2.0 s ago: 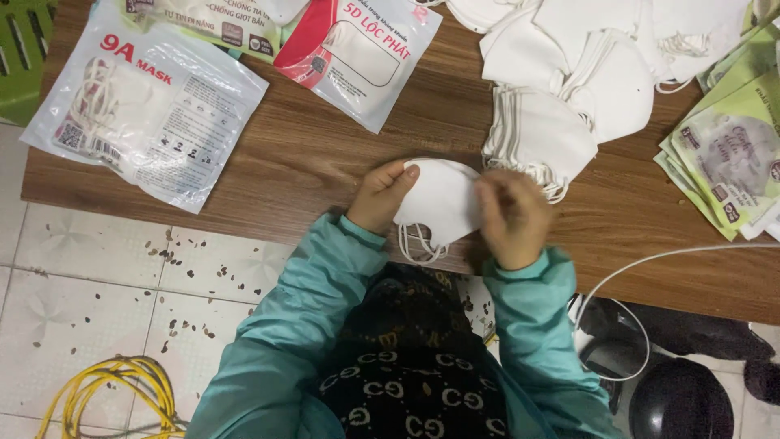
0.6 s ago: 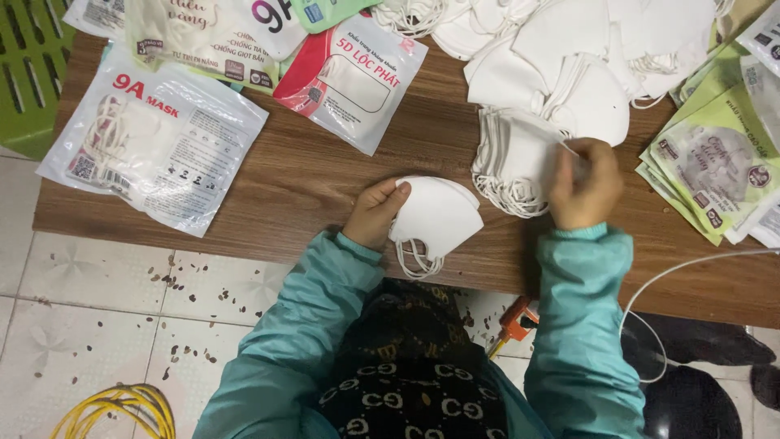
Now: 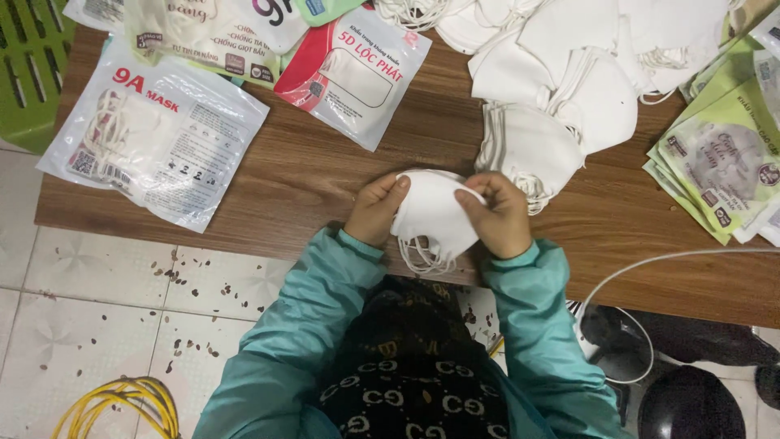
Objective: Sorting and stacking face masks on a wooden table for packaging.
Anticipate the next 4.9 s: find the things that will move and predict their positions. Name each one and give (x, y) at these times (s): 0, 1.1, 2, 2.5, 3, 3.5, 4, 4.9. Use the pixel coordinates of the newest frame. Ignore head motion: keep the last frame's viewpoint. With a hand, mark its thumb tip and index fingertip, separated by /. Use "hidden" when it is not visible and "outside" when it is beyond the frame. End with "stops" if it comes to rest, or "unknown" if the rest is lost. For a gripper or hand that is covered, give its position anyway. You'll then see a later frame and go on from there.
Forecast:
white folded face mask: (540, 149) (532, 144) (439, 211) hidden hidden hidden hidden hidden
white folded face mask: hidden hidden (540, 146) (540, 146) (542, 157) (441, 209) hidden hidden
white folded face mask: hidden hidden hidden hidden hidden (538, 144) (538, 144) (490, 199)
right hand: (456, 193)/(466, 183) (553, 151)/(563, 144) (480, 190)/(483, 186) (526, 157)/(575, 119) (573, 157)/(580, 153) (464, 193)/(471, 186) (541, 144)/(564, 132) (507, 189)/(517, 180)

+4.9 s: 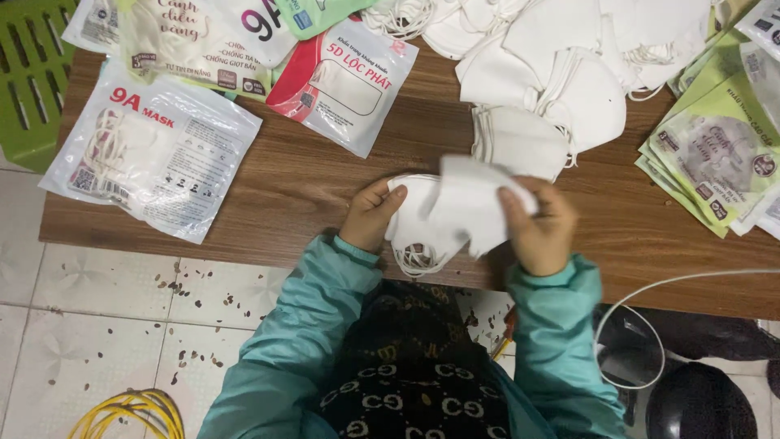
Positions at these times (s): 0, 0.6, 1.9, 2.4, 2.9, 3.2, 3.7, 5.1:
stack of white face masks: (422, 222) (434, 221) (435, 221) (430, 213) (433, 216) (433, 217) (433, 219) (423, 260)
white folded face mask: (479, 201) (435, 219) hidden hidden hidden hidden hidden hidden
white folded face mask: (528, 141) (528, 141) (529, 162) (434, 206) hidden hidden hidden hidden
white folded face mask: hidden hidden hidden (519, 144) (519, 144) (519, 144) (527, 160) hidden
left hand: (404, 186)/(409, 176) (408, 189)/(413, 178) (407, 190)/(411, 177) (397, 180)/(405, 171) (405, 187)/(409, 176) (406, 190)/(409, 177) (405, 189)/(410, 178) (379, 209)/(393, 190)
right hand: (496, 191)/(505, 182) (478, 188)/(485, 188) (544, 170)/(573, 152) (451, 207)/(476, 179) (528, 159)/(533, 146) (517, 155)/(553, 121) (555, 163)/(564, 154) (435, 259)/(444, 239)

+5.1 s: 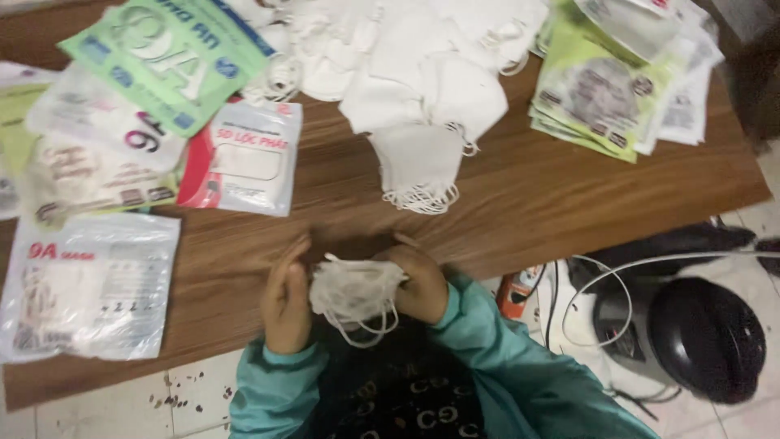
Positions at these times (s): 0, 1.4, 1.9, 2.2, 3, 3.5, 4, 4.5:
stack of white face masks: (357, 290) (354, 271) (362, 288) (359, 264) (341, 286) (343, 285) (347, 285) (350, 288)
left hand: (295, 262)/(305, 239) (345, 272)/(337, 251) (348, 283)/(341, 253) (319, 264)/(322, 235) (309, 234)/(334, 256) (309, 234)/(327, 259) (313, 231)/(326, 257) (316, 233)/(330, 255)
right hand: (371, 284)/(372, 263) (360, 292)/(356, 248) (376, 284)/(370, 254) (375, 268)/(379, 238) (358, 283)/(351, 260) (358, 282)/(350, 250) (353, 293)/(351, 266) (352, 293)/(347, 267)

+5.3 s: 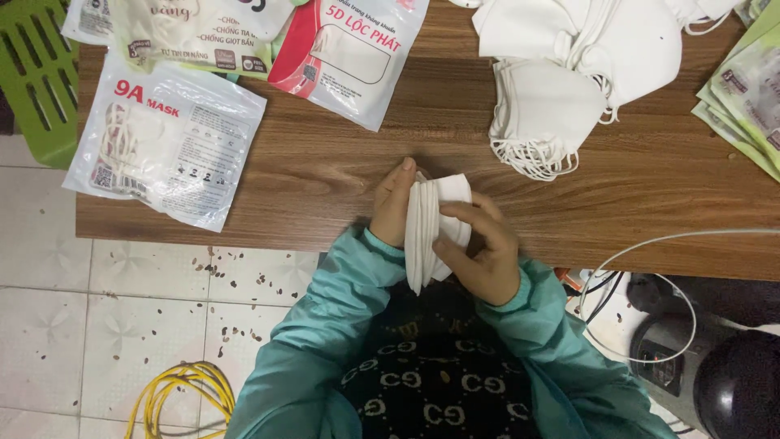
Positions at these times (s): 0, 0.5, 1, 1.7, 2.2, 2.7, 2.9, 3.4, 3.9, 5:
stack of white face masks: (434, 227) (434, 226) (434, 227) (435, 229) (436, 228) (437, 228) (438, 229) (447, 234) (461, 193) (406, 166)
left hand: (411, 158)/(424, 180) (409, 158)/(423, 185) (410, 160)/(423, 183) (412, 160)/(424, 183) (414, 161)/(426, 184) (414, 161)/(425, 184) (416, 163)/(425, 185) (423, 166)/(430, 186) (390, 184)/(390, 166) (412, 186)/(389, 156)
right hand: (435, 237)/(443, 210) (437, 237)/(442, 205) (452, 228)/(451, 199) (449, 226)/(435, 206) (431, 247)/(440, 208) (447, 233)/(438, 213) (423, 258)/(438, 211) (443, 245)/(479, 183) (497, 199)/(539, 147) (736, 146)/(776, 113)

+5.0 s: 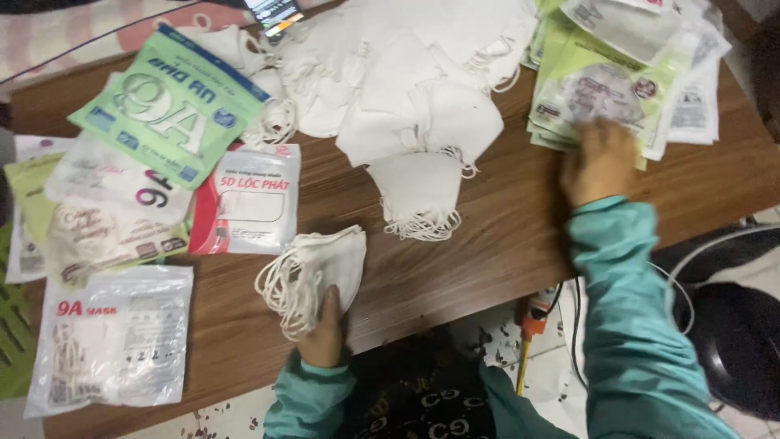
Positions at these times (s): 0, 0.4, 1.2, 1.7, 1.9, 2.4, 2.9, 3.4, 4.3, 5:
stack of white face masks: (321, 274) (324, 272) (180, 351) (361, 331) (376, 303) (403, 282) (395, 269) (422, 260) (363, 302) (352, 296)
light green mask pouch: (603, 95) (605, 87) (303, 265) (306, 268) (306, 268) (306, 259) (302, 288) (268, 287) (280, 299) (266, 304)
left hand: (331, 289)/(305, 271) (333, 291)/(310, 275) (213, 355)/(153, 365) (359, 344)/(346, 302) (322, 313)/(304, 273) (363, 244)/(354, 222) (375, 297)/(357, 262) (352, 298)/(328, 273) (345, 303)/(338, 279) (316, 303)/(306, 288)
right hand: (567, 158)/(575, 128) (606, 157)/(601, 137) (283, 317)/(276, 273) (367, 327)/(350, 312) (388, 306)/(377, 288) (409, 277)/(398, 256) (403, 267)/(396, 254) (433, 255)/(409, 241) (372, 298)/(367, 275) (352, 300)/(342, 280)

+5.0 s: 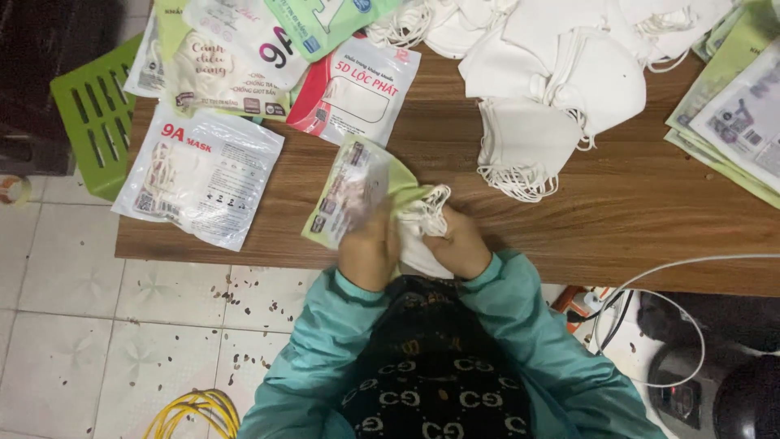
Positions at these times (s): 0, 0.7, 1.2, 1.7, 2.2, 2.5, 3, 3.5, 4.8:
stack of white face masks: (420, 229) (407, 239) (279, 182) (226, 79) (289, 155) (299, 161) (293, 123) (239, 15) (282, 123)
light green mask pouch: (363, 195) (422, 242) (279, 159) (230, 55) (295, 136) (302, 141) (297, 100) (241, 4) (289, 94)
white folded face mask: (533, 138) (533, 138) (533, 138) (533, 138) (533, 138) (533, 138) (533, 138) (533, 138) (459, 207)
left hand: (395, 218)/(391, 200) (390, 230)/(337, 182) (255, 173)/(227, 186) (250, 113)/(173, 100) (338, 188)/(323, 170) (322, 190)/(251, 147) (276, 148)/(273, 150) (274, 56)/(248, 26) (311, 157)/(296, 121)
right hand: (420, 233)/(417, 211) (396, 245)/(392, 215) (438, 217)/(439, 181) (543, 172)/(551, 151) (512, 146)/(536, 97) (515, 147)/(548, 96) (509, 146)/(550, 101) (508, 151)/(543, 107) (480, 202)/(484, 195)

